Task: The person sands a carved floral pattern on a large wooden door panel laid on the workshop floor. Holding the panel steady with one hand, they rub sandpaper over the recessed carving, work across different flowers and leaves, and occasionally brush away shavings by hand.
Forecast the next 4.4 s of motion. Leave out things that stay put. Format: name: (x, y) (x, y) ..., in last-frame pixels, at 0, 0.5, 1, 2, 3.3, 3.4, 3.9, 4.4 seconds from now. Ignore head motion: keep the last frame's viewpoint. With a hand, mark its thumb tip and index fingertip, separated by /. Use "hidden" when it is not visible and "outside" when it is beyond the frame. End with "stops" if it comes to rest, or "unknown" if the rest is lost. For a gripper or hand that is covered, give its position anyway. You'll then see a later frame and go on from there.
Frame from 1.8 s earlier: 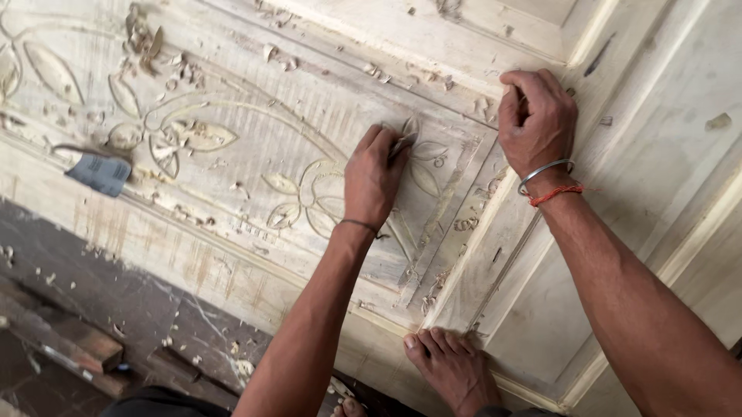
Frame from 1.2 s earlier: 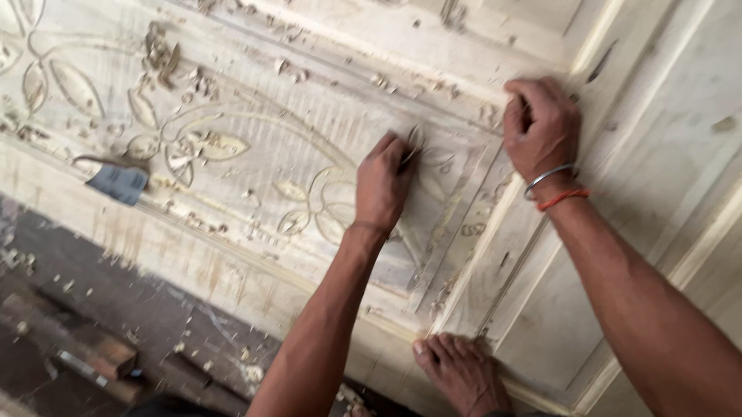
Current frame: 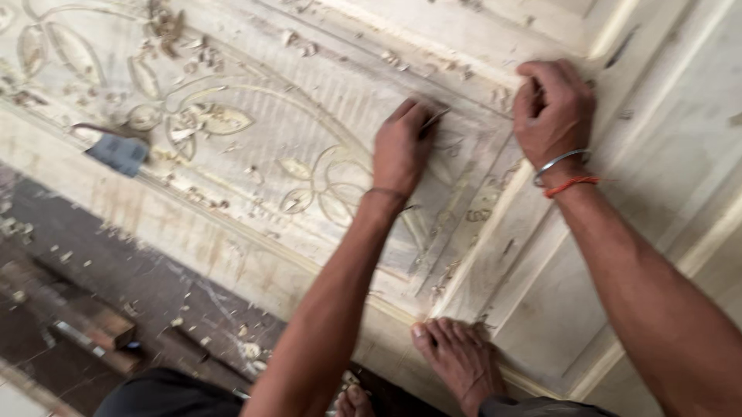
small folded sandpaper piece: (431, 120) (418, 129) (405, 118) (392, 136) (405, 120) (405, 118) (401, 156) (410, 192)
left hand: (433, 124)/(425, 125) (423, 127)/(413, 130) (405, 122)/(394, 123) (402, 131)/(392, 140) (414, 104)/(405, 124) (416, 110)/(407, 129) (411, 162)/(402, 165) (413, 198)/(405, 188)
right hand: (530, 81)/(524, 73) (532, 79)/(524, 71) (529, 76)/(523, 73) (530, 79)/(522, 72) (528, 79)/(521, 71) (528, 80)/(521, 71) (529, 68)/(522, 64) (446, 181)/(441, 165)

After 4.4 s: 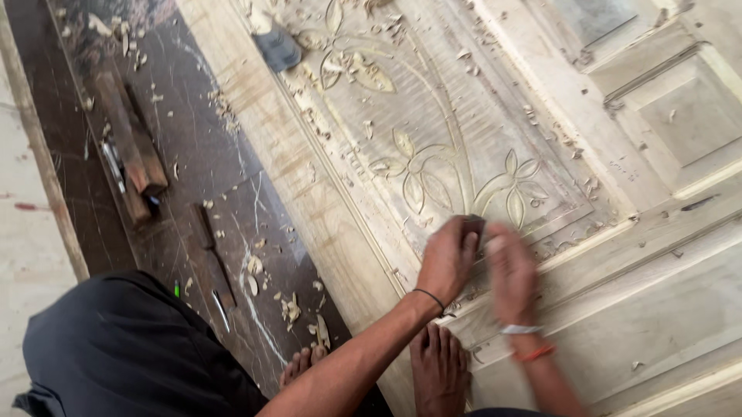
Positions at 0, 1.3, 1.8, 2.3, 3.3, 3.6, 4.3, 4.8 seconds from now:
small folded sandpaper piece: (474, 228) (482, 209) (466, 193) (472, 198) (478, 200) (481, 205) (481, 202) (477, 207)
left hand: (475, 234)/(470, 224) (368, 169)/(352, 154) stops
right hand: (507, 237)/(505, 225) (468, 204)/(481, 204) (458, 199)/(475, 202) (464, 201)/(476, 204) (461, 197)/(475, 199) (460, 197)/(475, 198) (463, 197)/(481, 201) (459, 199)/(472, 200)

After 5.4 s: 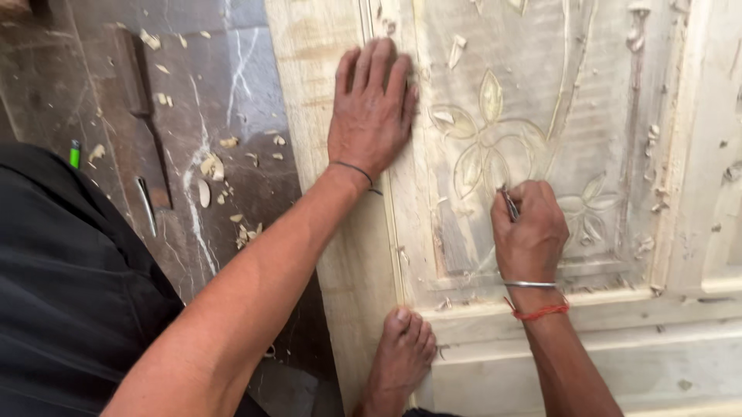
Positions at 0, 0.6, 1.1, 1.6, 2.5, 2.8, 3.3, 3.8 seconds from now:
small folded sandpaper piece: (509, 203) (511, 195) (513, 179) (527, 189) (508, 180) (511, 180) (500, 169) (495, 178)
right hand: (497, 186)/(510, 191) (497, 177)/(512, 185) (500, 177)/(513, 186) (512, 176)/(523, 181) (504, 174)/(502, 159) (508, 173)/(503, 157) (504, 181)/(502, 166) (499, 182)/(499, 169)

